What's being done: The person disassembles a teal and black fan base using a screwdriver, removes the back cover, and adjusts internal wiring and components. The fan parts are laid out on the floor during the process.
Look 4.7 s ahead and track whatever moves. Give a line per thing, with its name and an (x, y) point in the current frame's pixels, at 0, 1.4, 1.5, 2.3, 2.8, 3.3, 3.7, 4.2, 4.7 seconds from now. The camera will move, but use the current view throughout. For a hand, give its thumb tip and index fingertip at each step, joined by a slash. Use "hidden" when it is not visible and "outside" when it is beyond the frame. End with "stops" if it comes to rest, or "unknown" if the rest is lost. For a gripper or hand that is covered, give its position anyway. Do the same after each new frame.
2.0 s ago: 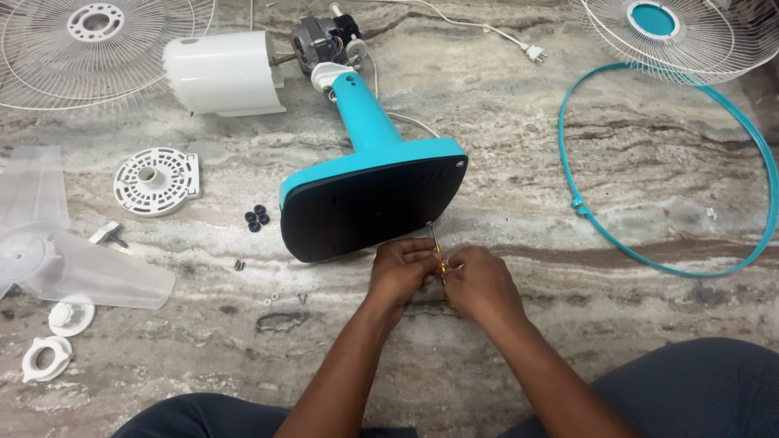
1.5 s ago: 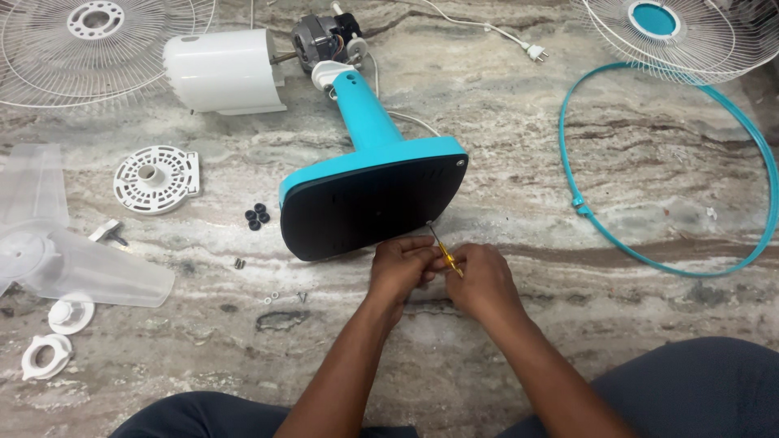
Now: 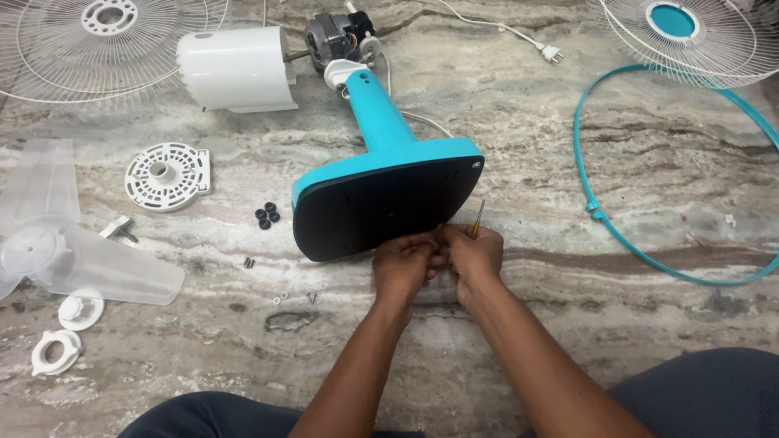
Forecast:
yellow-handled screwdriver: (476, 227) (479, 232) (478, 227) (452, 238) (373, 285) (328, 305) (320, 301) stops
small metal screw: hidden hidden hidden hidden (329, 289) (305, 312) hidden hidden hidden
left hand: (429, 245)/(434, 240) (429, 243)/(437, 240) (427, 241)/(437, 240) (423, 245)/(430, 250) (321, 285)/(322, 293) (243, 312)/(241, 307) (242, 310)/(241, 304) (229, 298)/(225, 294) (256, 314)/(238, 296)
right hand: (444, 227)/(443, 230) (449, 228)/(450, 237) (448, 231)/(449, 239) (431, 245)/(431, 241) (339, 292)/(339, 285) (314, 321)/(310, 310) (304, 314)/(306, 309) (306, 312)/(311, 303) (306, 314)/(314, 310)

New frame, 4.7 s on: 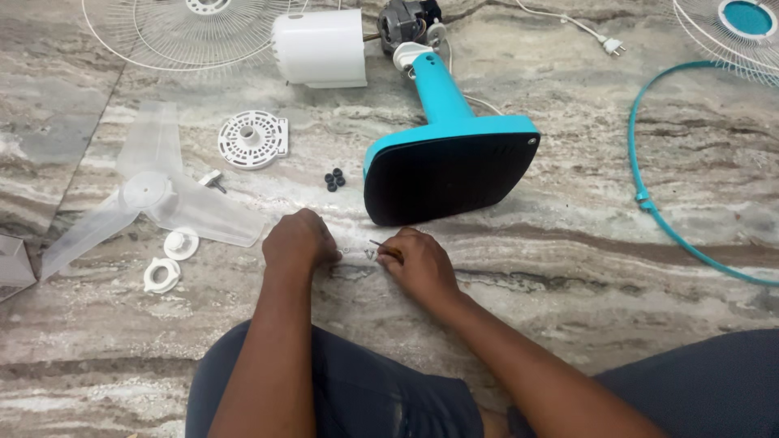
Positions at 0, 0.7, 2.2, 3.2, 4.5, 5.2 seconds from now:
yellow-handled screwdriver: (388, 249) (386, 253) (540, 199) (529, 192) stops
left hand: (335, 256)/(321, 241) (341, 262)/(332, 254) (522, 163)/(531, 126) (519, 156)/(517, 140) stops
right hand: (377, 258)/(383, 257) (378, 261)/(386, 261) (540, 218)/(533, 207) (528, 203)/(532, 201) (524, 203)/(513, 208) (526, 211)/(516, 215)

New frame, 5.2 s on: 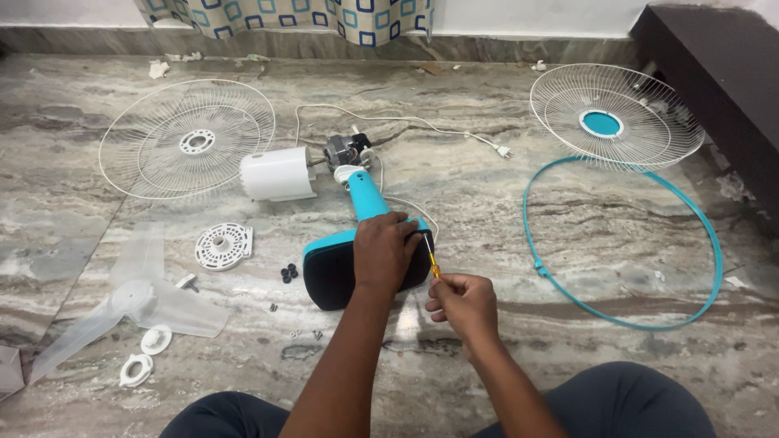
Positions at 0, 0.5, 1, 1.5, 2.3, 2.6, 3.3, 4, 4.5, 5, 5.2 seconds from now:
right hand: (435, 280)/(431, 283) (433, 282)/(437, 279) (435, 285)/(426, 287) (432, 282)/(428, 283) (428, 289)/(424, 282) (428, 286)/(423, 286) (424, 286)/(438, 280) (433, 283)/(439, 279) (441, 268)/(428, 271) (442, 271)/(442, 258) (439, 274)/(443, 258)

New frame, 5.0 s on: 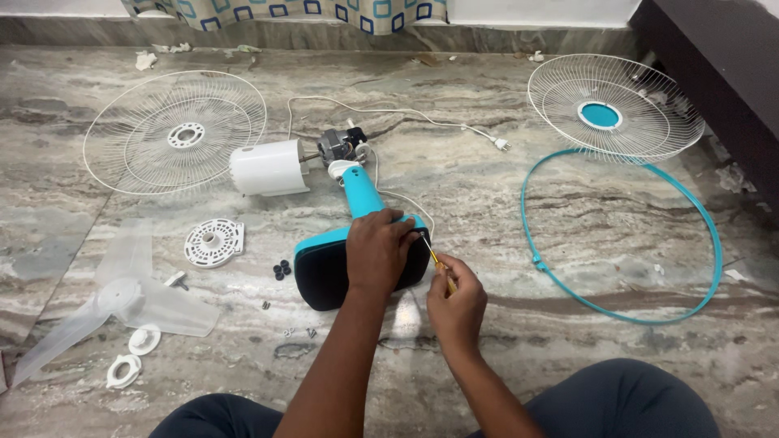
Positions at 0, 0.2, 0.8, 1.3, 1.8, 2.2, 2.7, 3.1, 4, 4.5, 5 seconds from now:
yellow-handled screwdriver: (438, 264) (441, 266) (435, 258) (444, 266) (437, 258) (442, 270) (438, 267) (459, 261) (447, 241) stops
left hand: (414, 235)/(411, 223) (415, 236)/(411, 223) (413, 234)/(411, 222) (413, 234)/(411, 222) (415, 235)/(413, 223) (414, 235)/(412, 222) (414, 234)/(412, 222) (410, 236)/(412, 221) (405, 236)/(412, 219) (403, 236)/(412, 219) (400, 243)/(407, 216)
right hand: (440, 269)/(440, 255) (436, 272)/(440, 256) (447, 265)/(437, 257) (439, 273)/(453, 255) (449, 262)/(438, 260) (436, 274)/(441, 261) (435, 277)/(440, 264) (434, 258)/(440, 265) (423, 234)/(426, 235) (425, 237)/(429, 238) (415, 243)/(414, 243)

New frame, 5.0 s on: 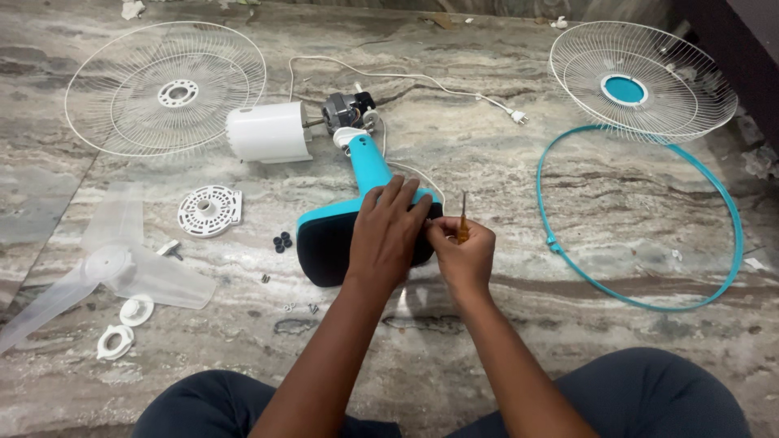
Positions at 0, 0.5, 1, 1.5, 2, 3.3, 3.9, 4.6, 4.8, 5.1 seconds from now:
yellow-handled screwdriver: (463, 224) (398, 257) (353, 290) (331, 304) (321, 303) stops
small metal screw: (430, 221) (364, 277) (316, 310) (307, 309) hidden hidden hidden hidden hidden hidden
left hand: (416, 223)/(425, 194) (358, 287)/(364, 270) (261, 296)/(264, 282) (266, 301)/(269, 298) (264, 300)/(268, 300) (273, 304)/(267, 296) (269, 316)/(267, 300) (265, 313)/(263, 298) (261, 295)/(264, 292) (263, 296)/(262, 288)
right hand: (430, 224)/(429, 223) (364, 280)/(367, 282) (320, 312)/(326, 309) (315, 313)/(318, 306) (312, 314)/(313, 309) (310, 314)/(314, 307) (304, 316)/(313, 306) (308, 310)/(313, 305) stops

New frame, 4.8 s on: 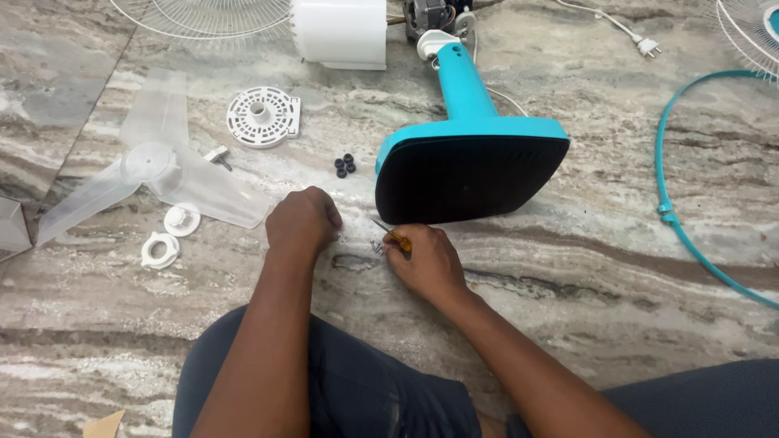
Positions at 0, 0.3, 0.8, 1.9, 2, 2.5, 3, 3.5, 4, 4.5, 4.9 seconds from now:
yellow-handled screwdriver: (398, 238) (397, 239) (396, 240) (527, 193) (551, 197) (561, 193) (570, 190) (568, 189) (566, 188) (561, 208) (558, 224)
black base cover: (466, 179) (466, 179) (466, 179) (466, 179) (466, 179) (464, 188) (460, 185) (458, 182) (461, 183) (467, 188) (468, 217)
left hand: (331, 227)/(335, 225) (334, 228)/(334, 220) (342, 240)/(336, 229) (363, 190)/(357, 183) (367, 196)/(360, 185) (376, 200)/(371, 182) (371, 196)/(371, 187) (370, 197)/(372, 188) (373, 197)/(372, 188) (374, 190)/(372, 195) (365, 194)/(377, 211)
right hand: (387, 248)/(388, 245) (386, 248)/(387, 245) (386, 249)/(388, 247) (508, 186)/(507, 178) (534, 198)/(535, 185) (538, 190)/(537, 177) (547, 184)/(531, 181) (541, 187)/(533, 182) (537, 186)/(535, 179) (567, 166)/(539, 187) (543, 196)/(536, 201)

